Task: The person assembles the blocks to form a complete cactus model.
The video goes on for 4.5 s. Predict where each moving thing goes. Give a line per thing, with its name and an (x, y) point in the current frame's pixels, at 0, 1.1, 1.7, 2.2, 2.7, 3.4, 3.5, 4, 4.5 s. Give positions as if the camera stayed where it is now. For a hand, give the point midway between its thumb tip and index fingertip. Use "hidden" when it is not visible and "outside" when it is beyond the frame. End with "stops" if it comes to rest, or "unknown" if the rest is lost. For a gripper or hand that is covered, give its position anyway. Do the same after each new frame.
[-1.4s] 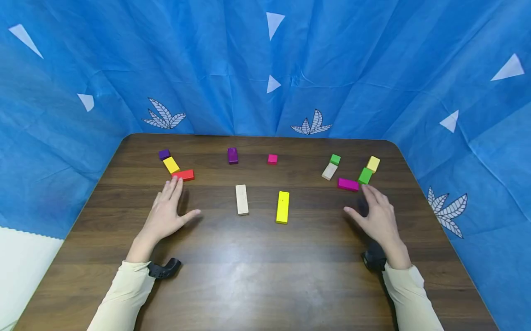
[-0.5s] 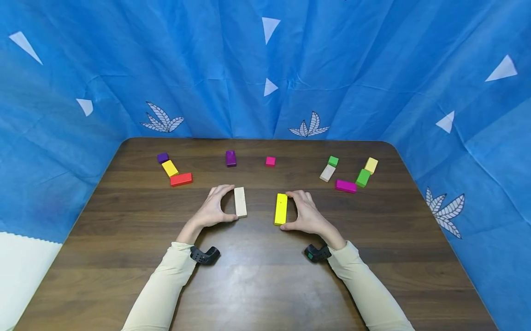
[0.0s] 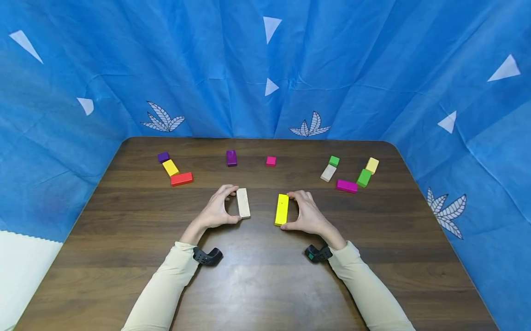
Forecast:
long natural wood block: (243, 203) (265, 218) (265, 217) stops
long bright yellow block: (282, 210) (268, 256) (267, 252) (266, 249) stops
left hand: (238, 204) (260, 219) (261, 218) (261, 216) (261, 215) (264, 226) (266, 232) (266, 237) unknown
right hand: (283, 213) (270, 260) (268, 258) (267, 252) (267, 251) (282, 201) (284, 183) (278, 158) (273, 161)

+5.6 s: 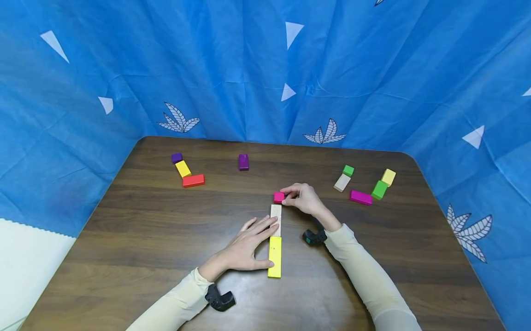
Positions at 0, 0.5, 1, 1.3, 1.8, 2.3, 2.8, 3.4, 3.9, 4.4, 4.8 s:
magenta block: (361, 198) (361, 198) (361, 198) (361, 198) (361, 198) (361, 198) (362, 197) (360, 198) (329, 201) (299, 212) (293, 213)
right hand: (281, 197) (280, 199) (280, 199) (280, 199) (289, 197) (353, 192) (370, 200) (369, 199) (338, 204) (306, 213) (299, 215)

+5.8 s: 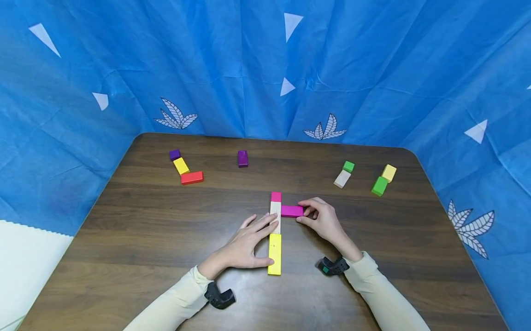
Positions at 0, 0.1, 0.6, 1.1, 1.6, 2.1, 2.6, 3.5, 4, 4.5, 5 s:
green rectangular block: (379, 186) (379, 186) (379, 186) (380, 185) (379, 186) (380, 187) (380, 187) (338, 181) (308, 192) (302, 195) (300, 196)
right hand: (299, 213) (302, 210) (365, 182) (389, 186) (388, 189) (389, 189) (389, 189) (345, 183) (313, 194) (307, 198) (304, 199)

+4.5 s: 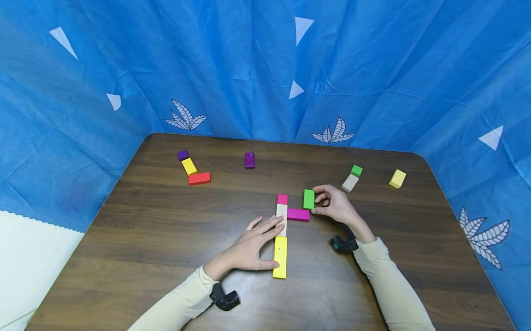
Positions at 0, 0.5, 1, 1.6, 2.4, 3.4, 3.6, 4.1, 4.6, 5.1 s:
short pale yellow block: (397, 178) (397, 178) (397, 178) (397, 178) (398, 178) (391, 177) (391, 176) (395, 172) (349, 168) (316, 176)
right hand: (313, 202) (311, 202) (311, 202) (331, 191) (408, 179) (403, 178) (402, 179) (402, 175) (356, 169) (322, 177)

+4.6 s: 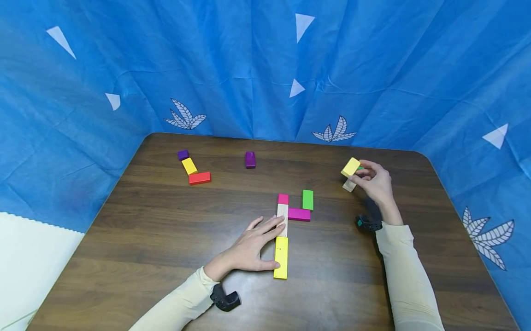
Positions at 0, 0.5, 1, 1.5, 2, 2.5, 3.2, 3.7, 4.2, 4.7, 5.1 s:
short pale yellow block: (350, 167) (317, 176) (311, 180) stops
right hand: (358, 169) (323, 177) (316, 182) (315, 183) (316, 181) (315, 182) (317, 177) (310, 201) (307, 203) unknown

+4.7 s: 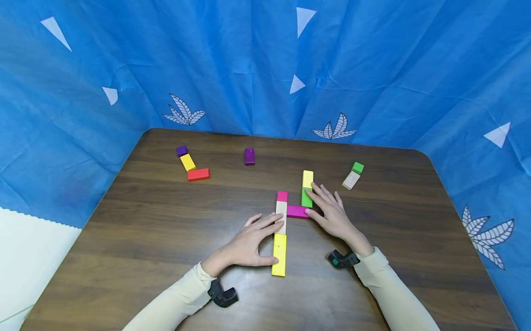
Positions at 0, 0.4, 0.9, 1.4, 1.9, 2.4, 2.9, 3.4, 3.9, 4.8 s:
purple rectangular block: (249, 156) (249, 156) (249, 156) (250, 156) (253, 159) (276, 172) (277, 180) (279, 181) (279, 182) (283, 183)
left hand: (280, 242) (256, 177) (244, 158) (244, 155) (249, 158) (272, 171) (274, 180) (275, 182) stops

